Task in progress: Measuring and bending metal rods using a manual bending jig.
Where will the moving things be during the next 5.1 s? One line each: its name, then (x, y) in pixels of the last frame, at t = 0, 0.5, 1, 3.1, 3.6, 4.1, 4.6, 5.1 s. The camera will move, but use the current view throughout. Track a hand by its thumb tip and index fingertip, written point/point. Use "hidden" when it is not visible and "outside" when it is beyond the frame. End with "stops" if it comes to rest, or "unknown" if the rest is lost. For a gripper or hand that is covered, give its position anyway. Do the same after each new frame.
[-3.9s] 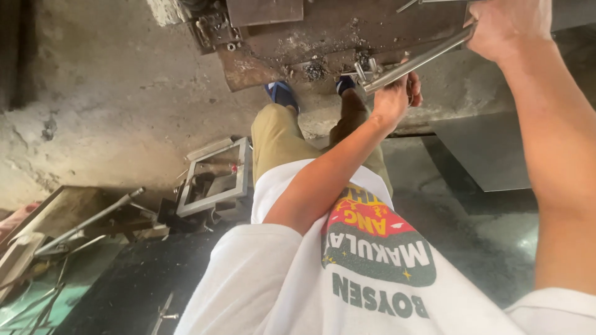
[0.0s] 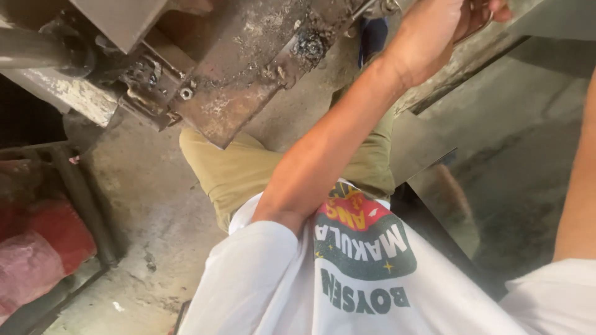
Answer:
steel bending lever with pins: hidden (440, 56) hidden (439, 33) (450, 46) (461, 58) (473, 70) (478, 57)
bent hook-shaped metal rod: (477, 30) (438, 126) hidden (424, 63) (418, 72) (456, 54) (465, 92) (469, 81)
left hand: outside/(481, 4) (458, 81)/(448, 98) (517, 38)/(503, 48) (442, 106)/(430, 112) (431, 116)/(422, 120) (451, 110)/(432, 115) (463, 180)/(451, 171) (462, 91)/(475, 96)

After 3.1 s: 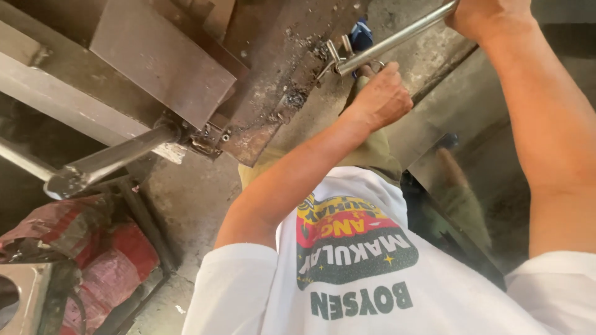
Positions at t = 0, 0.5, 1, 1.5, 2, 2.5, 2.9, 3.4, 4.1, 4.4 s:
steel bending lever with pins: (399, 39) (409, 49) (420, 58) (432, 68) (434, 56) (437, 52) (434, 68) (439, 56) (432, 90) (427, 88)
bent hook-shaped metal rod: (377, 64) (372, 73) (391, 54) (405, 85) (406, 75) (404, 78) (406, 80) (405, 61) (407, 86) (398, 99)
left hand: (401, 101)/(392, 107) (390, 110)/(383, 114) (398, 102)/(382, 108) (411, 162)/(402, 155) (397, 84)/(416, 88) (401, 88)/(404, 110) (400, 86)/(402, 109) (399, 69)/(397, 95) (398, 96)/(393, 118) (394, 113)/(391, 128)

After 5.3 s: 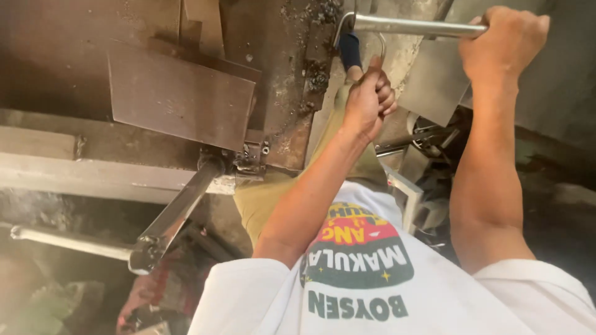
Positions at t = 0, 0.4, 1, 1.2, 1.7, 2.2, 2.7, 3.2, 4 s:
steel bending lever with pins: (421, 27) (443, 25) (413, 42) (420, 51) (398, 92) (426, 106) (464, 103) (522, 17) (494, 39)
bent hook-shaped metal rod: (383, 45) (393, 32) (379, 51) (379, 67) (347, 132) (395, 161) (412, 185) (416, 155) (384, 119)
left hand: (378, 62)/(374, 91) (380, 47)/(379, 76) (370, 61)/(368, 89) (367, 73)/(368, 99) (341, 158)/(346, 176) (377, 185)/(371, 201) (426, 196)/(422, 178) (455, 158)/(443, 164) (391, 122)/(392, 130)
right hand: (480, 31)/(481, 35) (497, 44)/(494, 48) (474, 59)/(477, 65) (475, 59)/(481, 66) (434, 101)/(451, 104) (422, 152)/(428, 145) (441, 165)/(451, 173) (534, 93)/(548, 94) (550, 78)/(577, 60)

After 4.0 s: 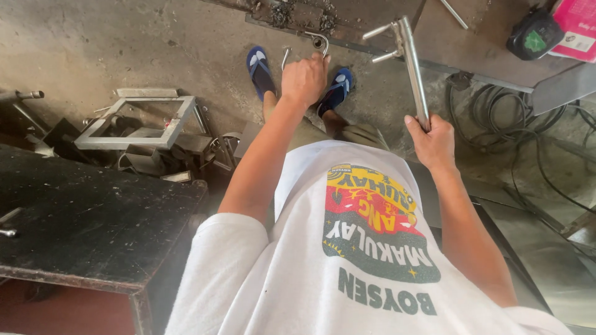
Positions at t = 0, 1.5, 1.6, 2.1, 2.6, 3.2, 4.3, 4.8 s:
steel bending lever with pins: (414, 74) (298, 45) (288, 34) outside outside outside outside outside
bent hook-shaped metal rod: (321, 51) (281, 11) outside outside outside outside outside outside
left hand: (325, 56)/(315, 65) (277, 32)/(280, 28) (259, 21)/(263, 7) outside outside outside outside outside
right hand: (407, 119)/(416, 125) (294, 82)/(302, 94) (286, 73)/(293, 86) (338, 25)/(334, 43) (362, 35)/(356, 33) (334, 26)/(336, 33) (253, 9)/(258, 10) outside

